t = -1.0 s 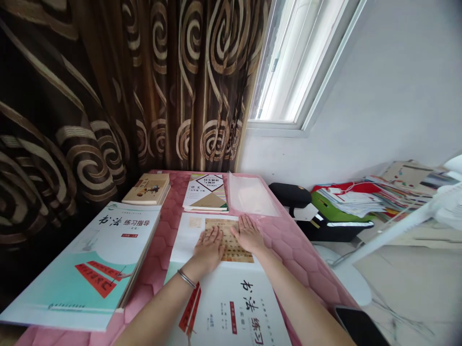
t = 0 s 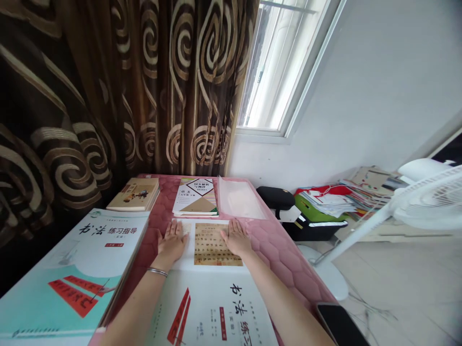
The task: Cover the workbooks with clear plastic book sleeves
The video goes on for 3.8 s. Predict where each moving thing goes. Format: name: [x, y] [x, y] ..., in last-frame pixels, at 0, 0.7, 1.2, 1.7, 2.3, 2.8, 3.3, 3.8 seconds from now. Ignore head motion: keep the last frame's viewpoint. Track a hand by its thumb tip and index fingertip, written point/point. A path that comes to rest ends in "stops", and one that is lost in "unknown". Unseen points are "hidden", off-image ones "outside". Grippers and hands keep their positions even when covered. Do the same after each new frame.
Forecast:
left hand: [185, 234]/[180, 223] [173, 253]/[172, 243] [172, 254]/[171, 243] [172, 254]/[170, 243] [173, 253]/[171, 241] [234, 251]/[229, 239] [243, 250]/[236, 236] [242, 250]/[235, 235]
right hand: [222, 230]/[232, 222] [167, 233]/[180, 227] [171, 224]/[180, 223] [170, 223]/[177, 221] [217, 247]/[222, 237] [233, 240]/[230, 241] [237, 221]/[244, 226] [239, 236]/[244, 234]

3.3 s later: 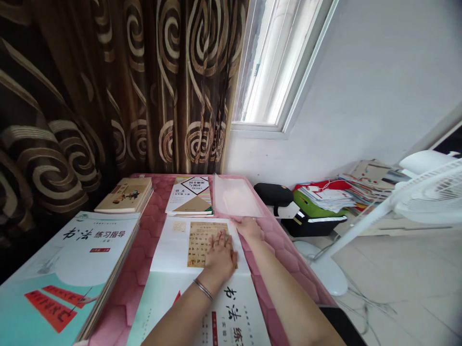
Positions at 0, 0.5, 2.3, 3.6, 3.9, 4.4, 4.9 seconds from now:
white and teal calligraphy workbook: [199, 279] [199, 280] [200, 279] [204, 295] [204, 287] [202, 281] [205, 279]
clear plastic book sleeve: hidden hidden hidden [204, 322] [203, 319] [202, 315] [209, 300]
left hand: [237, 251]/[230, 236] [236, 251]/[230, 235] [159, 245]/[152, 236] [160, 253]/[157, 248] [166, 259]/[163, 238] [165, 221]/[163, 218] [153, 236]/[143, 252]
right hand: [232, 220]/[239, 225] [233, 235]/[239, 233] [237, 214]/[234, 216] [252, 255]/[251, 251] [252, 240]/[249, 233] [252, 284]/[255, 287] [260, 285]/[265, 288]

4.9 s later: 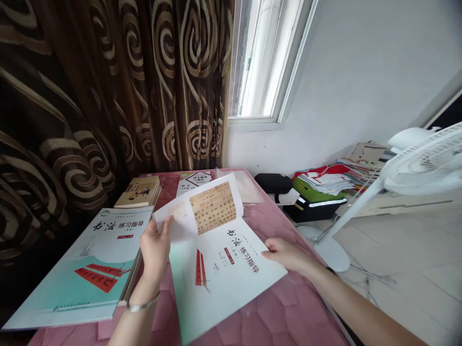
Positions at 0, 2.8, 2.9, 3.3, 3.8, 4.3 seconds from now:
white and teal calligraphy workbook: [215, 250] [229, 257] [230, 260] [225, 258] stops
clear plastic book sleeve: [220, 264] [229, 257] [230, 260] [225, 258] stops
left hand: [170, 218]/[164, 231] [199, 233]/[188, 226] [197, 234]/[189, 226] [186, 233]/[181, 225] [190, 237]/[185, 227] [193, 233]/[188, 225]
right hand: [262, 254]/[266, 256] [240, 219]/[234, 224] unknown

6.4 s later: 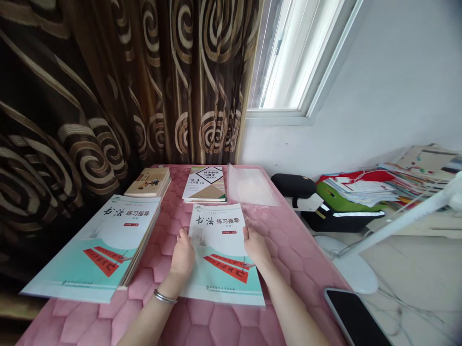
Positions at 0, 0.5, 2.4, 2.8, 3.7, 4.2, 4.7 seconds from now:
white and teal calligraphy workbook: [221, 252] [219, 255] [220, 252] [231, 223] [219, 259] [218, 261] [221, 263]
clear plastic book sleeve: [221, 252] [219, 255] [219, 252] [230, 223] [217, 259] [216, 260] [210, 213]
left hand: [186, 241]/[188, 231] [235, 256]/[231, 237] [197, 254]/[195, 235] [185, 247]/[183, 232] [176, 236]/[177, 229] [174, 238]/[180, 230] [177, 237]/[178, 228]

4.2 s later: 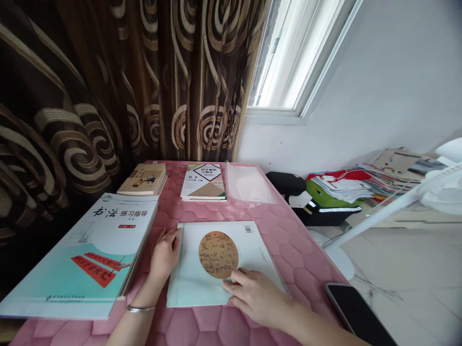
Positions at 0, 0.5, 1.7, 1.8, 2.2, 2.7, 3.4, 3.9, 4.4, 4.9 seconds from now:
clear plastic book sleeve: [222, 261] [218, 213] [215, 210] stops
left hand: [175, 239]/[180, 230] [178, 238]/[177, 228] [182, 241]/[180, 228] [182, 240]/[180, 228] [189, 248]/[193, 237] [211, 316]/[221, 265] [208, 311]/[221, 265] [194, 257]/[188, 266] [183, 235]/[180, 242] [180, 232]/[177, 231]
right hand: [230, 300]/[223, 287] [241, 208]/[240, 218] [212, 229]/[208, 219] [217, 264]/[210, 238] [226, 313]/[211, 265] [224, 304]/[210, 268] [228, 300]/[216, 283] [233, 264]/[231, 274] [234, 231]/[225, 228] [199, 254]/[194, 238]

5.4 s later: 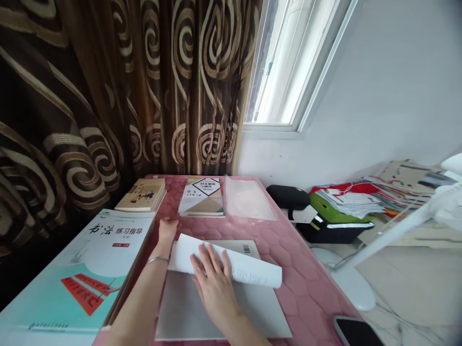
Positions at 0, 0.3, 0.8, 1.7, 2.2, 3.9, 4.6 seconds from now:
clear plastic book sleeve: [211, 224] [212, 222] [213, 233] [213, 236] [212, 230] stops
right hand: [194, 276]/[190, 257] [196, 275]/[189, 261] [192, 278]/[187, 262] [194, 274]/[186, 260] [242, 240]/[250, 225] [254, 242]/[257, 230] unknown

